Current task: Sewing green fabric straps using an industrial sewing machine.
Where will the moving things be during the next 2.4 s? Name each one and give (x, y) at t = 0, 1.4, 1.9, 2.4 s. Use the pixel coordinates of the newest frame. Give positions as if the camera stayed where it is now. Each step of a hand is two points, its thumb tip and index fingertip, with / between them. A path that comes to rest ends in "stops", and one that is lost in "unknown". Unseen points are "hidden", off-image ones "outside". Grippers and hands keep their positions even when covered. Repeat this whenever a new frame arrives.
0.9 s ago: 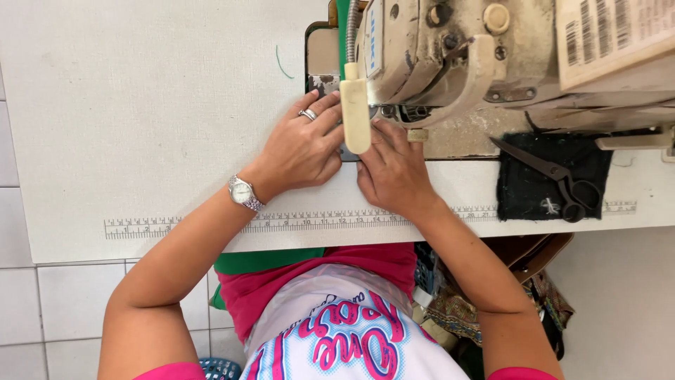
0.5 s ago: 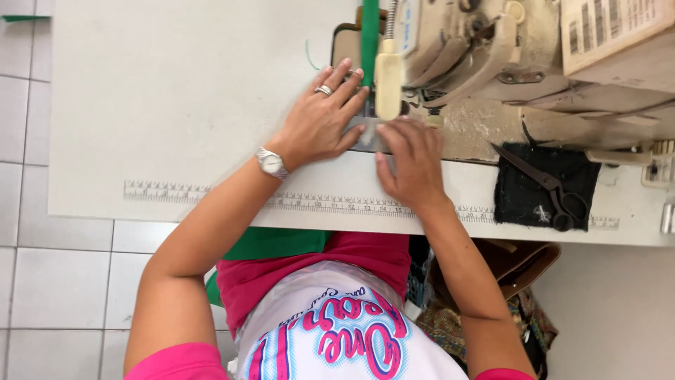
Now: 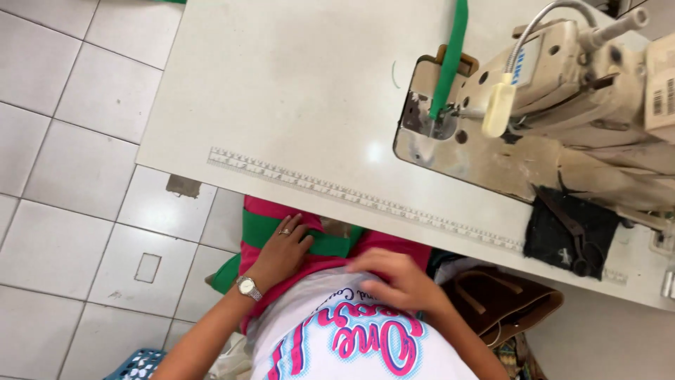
long green fabric strip: (311, 241) (448, 331) (321, 361) (453, 276)
left hand: (305, 251)/(308, 241) (249, 221)/(252, 204) (190, 272)/(188, 255) (258, 321)/(264, 286)

